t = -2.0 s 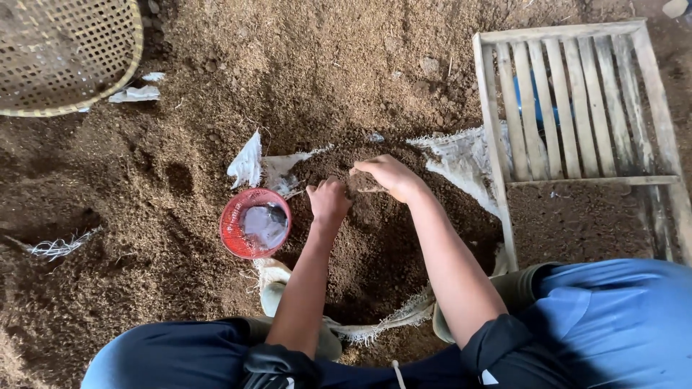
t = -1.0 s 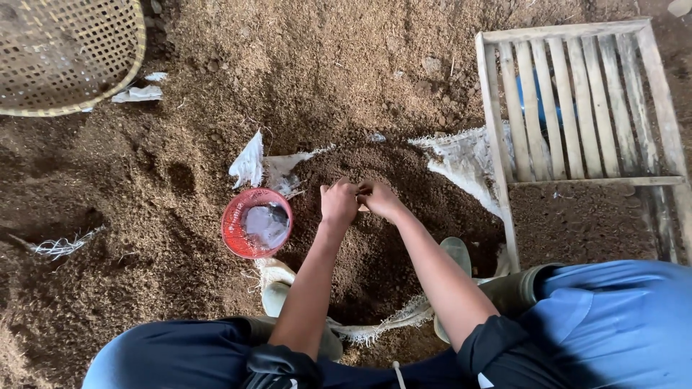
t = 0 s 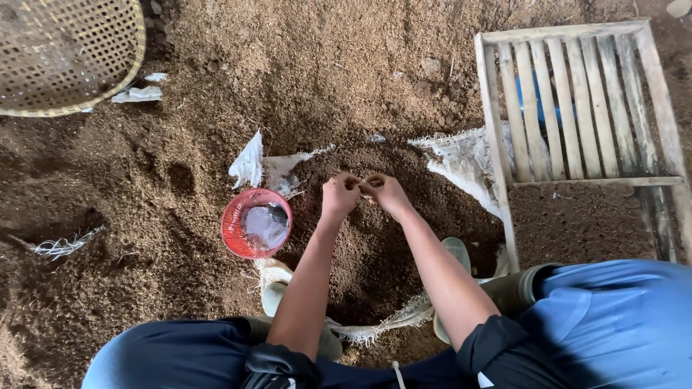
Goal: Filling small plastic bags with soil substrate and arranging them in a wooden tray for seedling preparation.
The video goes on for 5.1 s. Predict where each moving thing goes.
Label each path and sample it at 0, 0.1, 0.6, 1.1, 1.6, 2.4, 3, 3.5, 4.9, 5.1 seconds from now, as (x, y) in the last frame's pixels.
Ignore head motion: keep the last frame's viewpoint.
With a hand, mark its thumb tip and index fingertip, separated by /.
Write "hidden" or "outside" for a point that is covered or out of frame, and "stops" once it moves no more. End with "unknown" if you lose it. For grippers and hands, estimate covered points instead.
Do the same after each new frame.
right hand: (358, 188)/(366, 185) (360, 187)/(367, 185) (359, 184)/(365, 181) (359, 189)/(359, 186) (358, 186)/(356, 185) (357, 187)/(359, 179) (360, 187)/(354, 178) (353, 183)/(352, 181) (370, 172)/(373, 163) (363, 165)/(362, 163)

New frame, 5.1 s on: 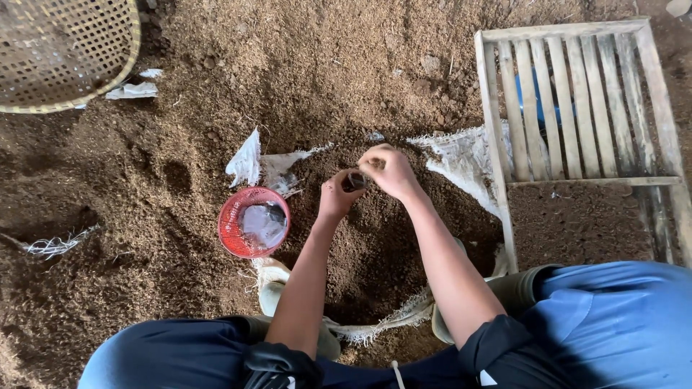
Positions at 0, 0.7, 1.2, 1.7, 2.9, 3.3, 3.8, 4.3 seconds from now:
right hand: (361, 166)/(360, 163) (356, 184)/(356, 182) (367, 184)/(368, 183) (361, 181)/(366, 176) (363, 180)/(368, 176) (365, 177)/(366, 173) (366, 169)/(370, 164) (382, 186)/(381, 188)

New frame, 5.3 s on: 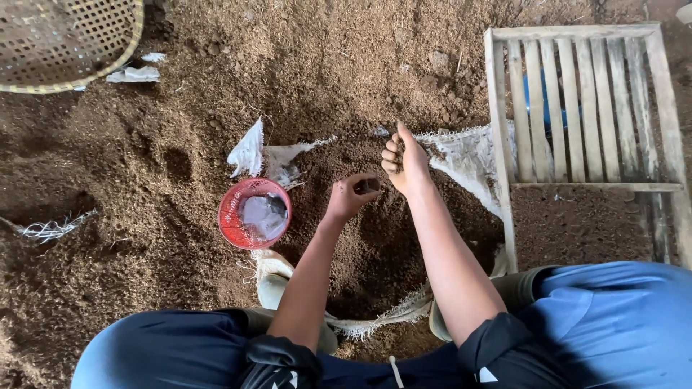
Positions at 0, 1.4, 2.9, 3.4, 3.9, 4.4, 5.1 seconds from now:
left hand: (376, 195)/(373, 178) (382, 196)/(377, 176) (366, 186)/(363, 168) (369, 181)/(366, 167) (381, 191)/(376, 172) stops
right hand: (402, 121)/(397, 140) (408, 113)/(401, 133) (365, 176)/(380, 180) (368, 172)/(380, 183) (401, 122)/(394, 140) (411, 117)/(402, 142) (407, 118)/(398, 138)

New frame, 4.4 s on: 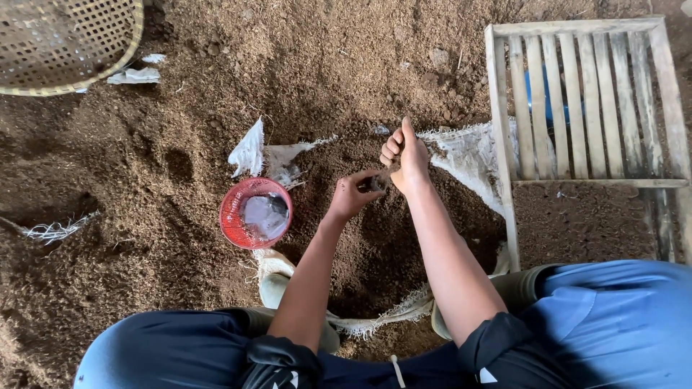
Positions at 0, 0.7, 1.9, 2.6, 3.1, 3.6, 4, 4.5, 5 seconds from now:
small clear plastic seedling bag: (372, 184) (371, 183) (359, 179) (374, 184) (368, 182) (360, 179) (366, 177) (364, 176) (359, 175)
left hand: (383, 194)/(380, 172) (382, 194)/(380, 172) (370, 181)/(363, 167) (383, 195)/(378, 175) (383, 192)/(374, 172) (373, 186)/(368, 167) (374, 184)/(369, 166) (375, 183)/(368, 167) (371, 181)/(361, 164)
right hand: (409, 117)/(401, 142) (405, 119)/(397, 138) (369, 170)/(388, 175) (407, 116)/(400, 145) (389, 128)/(389, 153) (363, 171)/(371, 167) (371, 158)/(376, 168) (360, 176)/(369, 168) (358, 209)/(372, 201)

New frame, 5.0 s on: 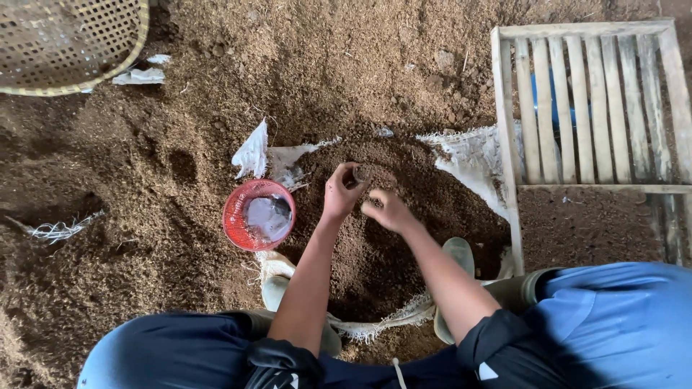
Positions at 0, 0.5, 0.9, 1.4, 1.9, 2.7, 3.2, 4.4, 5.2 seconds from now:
small clear plastic seedling bag: (356, 175) (354, 178) (372, 188) (373, 186) (369, 183) (365, 177) (365, 178) (365, 179) (384, 161)
left hand: (369, 180)/(358, 164) (371, 181)/(363, 164) (388, 194)/(381, 185) (388, 190)/(378, 181) (372, 187)/(369, 159) (377, 182)/(367, 169) (376, 183)/(364, 170) (379, 179)/(366, 166) (360, 179)/(357, 150)
right hand: (356, 209)/(369, 200) (367, 203)/(367, 219) (411, 119)/(405, 143) (394, 119)/(395, 148) (379, 127)/(382, 152) (371, 153)/(371, 156) (363, 162)/(365, 161) (369, 162)/(373, 162) (370, 169)/(378, 153)

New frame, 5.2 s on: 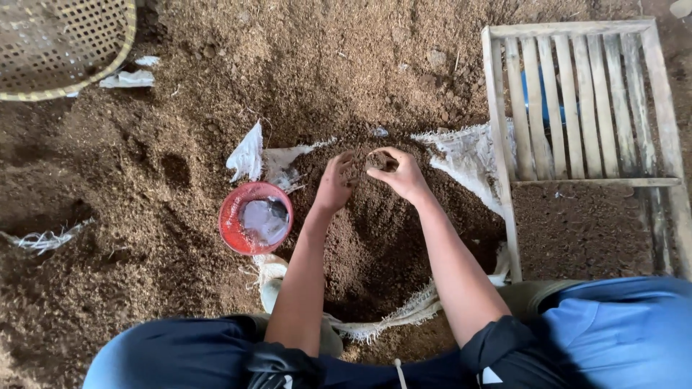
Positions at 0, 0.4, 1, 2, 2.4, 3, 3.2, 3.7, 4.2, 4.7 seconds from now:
small clear plastic seedling bag: (379, 162) (409, 130) (655, 201) (674, 289) (679, 287) (677, 310) (677, 310) (677, 310) hidden hidden
left hand: (356, 181)/(352, 152) (340, 199)/(341, 197) (360, 188)/(370, 170) (514, 178)/(531, 176) (659, 264)/(669, 266) (657, 278)/(671, 286) (656, 278)/(669, 287) (641, 285)/(632, 286) (665, 244)/(682, 253) (650, 238)/(663, 244)
right hand: (366, 170)/(373, 155) (399, 143)/(397, 120) (645, 211)/(650, 189) (671, 291)/(675, 274) (682, 294)/(679, 274) outside outside outside outside outside/(679, 279)

